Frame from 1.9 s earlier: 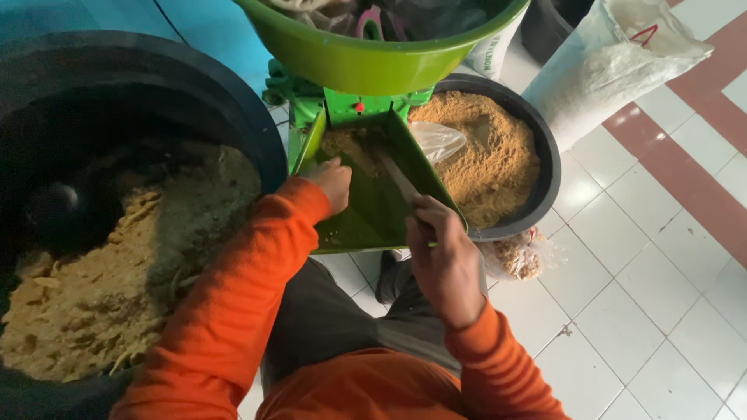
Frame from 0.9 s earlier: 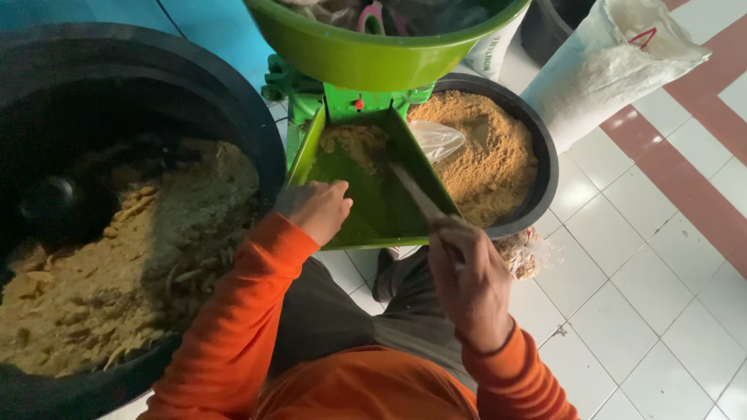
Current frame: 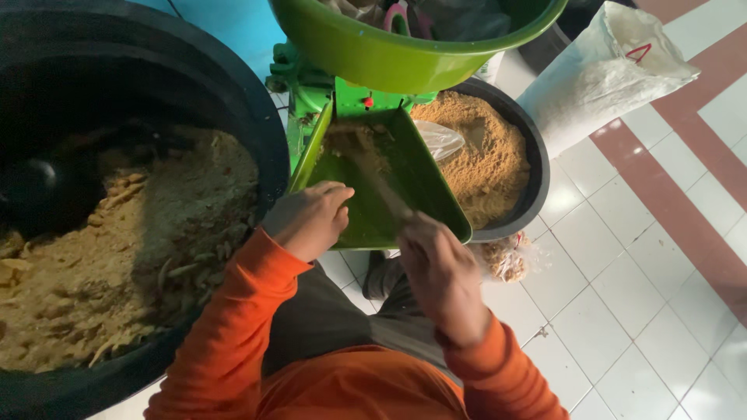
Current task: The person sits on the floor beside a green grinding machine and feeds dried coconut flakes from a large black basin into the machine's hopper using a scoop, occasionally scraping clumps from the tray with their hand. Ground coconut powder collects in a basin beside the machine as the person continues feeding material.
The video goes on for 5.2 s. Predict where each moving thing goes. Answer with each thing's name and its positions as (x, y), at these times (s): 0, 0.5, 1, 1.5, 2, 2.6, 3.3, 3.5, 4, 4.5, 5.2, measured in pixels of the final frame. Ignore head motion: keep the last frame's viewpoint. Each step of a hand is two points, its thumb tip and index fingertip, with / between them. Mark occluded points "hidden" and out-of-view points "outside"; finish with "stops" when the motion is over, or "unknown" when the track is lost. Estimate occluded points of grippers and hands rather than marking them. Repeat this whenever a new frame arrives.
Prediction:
long wooden spatula: (394, 202) (418, 195) (431, 196) (424, 202) (435, 201) (451, 195) (417, 178) (420, 187) (438, 200) (442, 195) (402, 170)
left hand: (346, 209)/(351, 191) (355, 212)/(342, 218) (353, 212)/(345, 214) (354, 211)/(347, 213) (354, 213)/(350, 211) (356, 211)/(351, 206) (357, 209)/(352, 203) (358, 206)/(353, 200) (359, 204)/(357, 194) (356, 199)/(355, 188) (53, 151)/(39, 154)
right hand: (408, 240)/(416, 231) (423, 226)/(432, 215) (453, 239)/(465, 232) (430, 231)/(439, 226) (477, 252)/(484, 240) (496, 244)/(504, 231) (425, 199)/(423, 183) (448, 229)/(448, 212) (471, 245)/(469, 226) (482, 245)/(483, 226) (462, 223)/(458, 205)

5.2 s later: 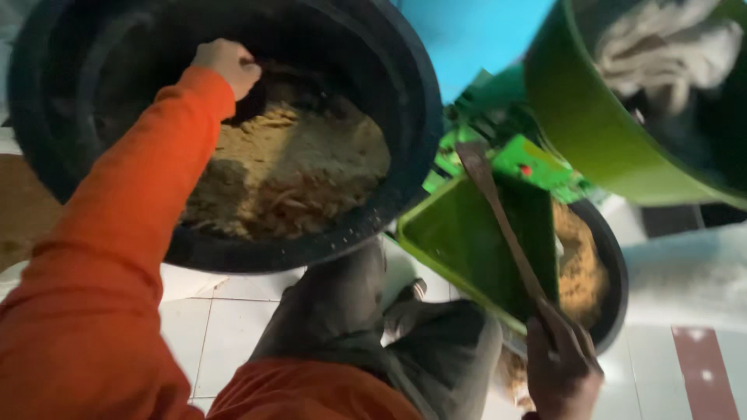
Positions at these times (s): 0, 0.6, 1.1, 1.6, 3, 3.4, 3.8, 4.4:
long wooden spatula: (514, 245) (524, 236) (528, 235) (531, 234) (416, 150) (383, 169) (348, 169) (384, 151)
small black bowl with red interior: (242, 99) (215, 81) (180, 90) (154, 96) (266, 131) stops
left hand: (259, 65)/(248, 61) (263, 94)/(262, 82) (219, 95)/(226, 75) (201, 118)/(189, 81) (296, 100)/(274, 96) (296, 98)/(273, 102) (294, 96)/(271, 101) (292, 92)/(265, 101)
right hand: (542, 326)/(549, 307) (531, 307)/(529, 289) unknown

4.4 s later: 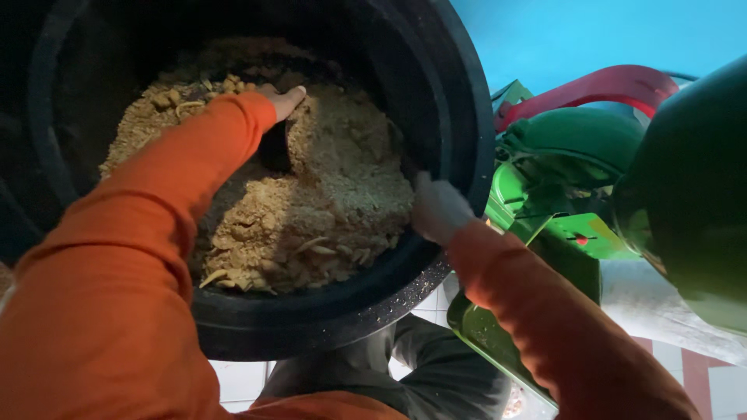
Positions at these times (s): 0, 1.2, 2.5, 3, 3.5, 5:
long wooden spatula: (411, 173) (330, 181) (350, 142) (314, 171) (353, 160) (316, 214)
small black bowl with red interior: (284, 139) (269, 121) (255, 96) (268, 114) (260, 117) (248, 91)
left hand: (307, 87)/(269, 88) (276, 51)/(278, 79) (172, 25)/(243, 42) (191, 53)/(250, 59) (176, 55)/(245, 63) (158, 32)/(216, 51)
right hand: (412, 207)/(423, 185) (329, 250)/(337, 198) (380, 247)/(378, 201) (369, 259)/(350, 210) (386, 254)/(375, 215) (364, 306)/(347, 277)

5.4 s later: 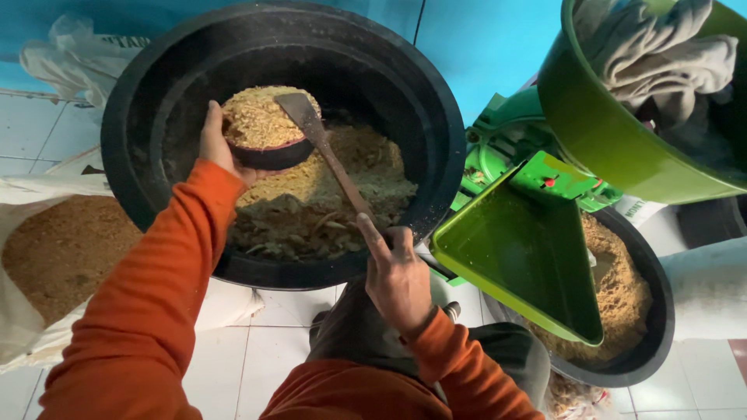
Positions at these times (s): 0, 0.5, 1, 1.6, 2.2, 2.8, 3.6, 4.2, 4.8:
long wooden spatula: (338, 173) (424, 184) (613, 279) (606, 299) (627, 316) (667, 338) (648, 320) (712, 356) (653, 303)
small black bowl with red interior: (270, 129) (286, 130) (484, 174) (532, 228) (556, 246) (564, 231) (576, 218) (595, 224) (614, 249)
left hand: (212, 102)/(260, 105) (224, 93)/(273, 97) (445, 107)/(478, 131) (543, 216)/(533, 170) (513, 279)/(556, 218) (521, 258)/(531, 190) (530, 249)/(531, 174) (528, 250)/(544, 176) (523, 272)/(551, 199)
right hand: (377, 249)/(366, 215) (454, 274)/(451, 243) (643, 375)/(653, 353) (643, 362)/(645, 342) (658, 365)/(663, 358) (738, 392)/(744, 401) (679, 392)/(694, 382) outside (677, 343)/(689, 341)

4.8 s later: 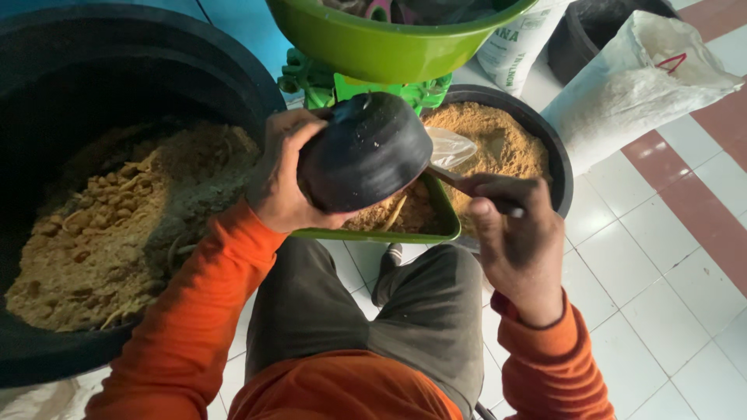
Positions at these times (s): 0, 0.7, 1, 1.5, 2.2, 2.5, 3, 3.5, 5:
long wooden spatula: (453, 180) (449, 173) (451, 158) (431, 169) (435, 164) (417, 163) (418, 165) (410, 165) (401, 164)
small black bowl with red interior: (364, 152) (117, 170) (64, 200) (75, 175) (89, 142) stops
left hand: (355, 205)/(321, 123) (119, 162)/(106, 143) (148, 169)/(116, 139) (331, 184)/(343, 183) (351, 129)/(356, 124) (334, 136)/(336, 136) (326, 138)/(337, 130) (324, 143)/(323, 145) (331, 146)/(343, 146)
right hand: (480, 209)/(497, 199) (481, 184)/(489, 174) (494, 190)/(514, 171) (446, 180)/(470, 174) (476, 186)/(492, 181) (448, 188)/(465, 184) (435, 192)/(449, 185) (428, 193)/(441, 186) (411, 193)/(424, 186)

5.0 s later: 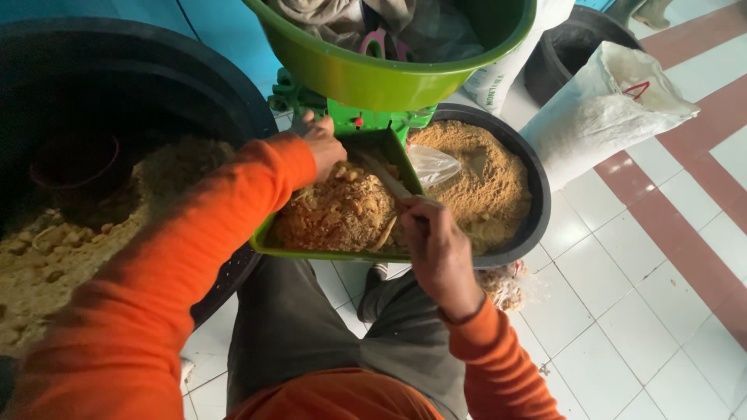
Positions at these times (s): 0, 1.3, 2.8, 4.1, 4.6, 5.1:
long wooden spatula: (396, 188) (408, 201) (414, 210) (392, 193) (389, 193) (416, 210)
left hand: (322, 165)/(334, 165) (318, 177)/(320, 179) (309, 176)/(307, 175) (309, 173)/(305, 170) (303, 171)/(304, 169) (307, 185)/(320, 184)
right hand: (405, 216)/(417, 210) (443, 226)/(457, 223) (424, 235)/(437, 231) (399, 218)/(405, 210) (401, 222)/(411, 218) (426, 238)/(435, 231)

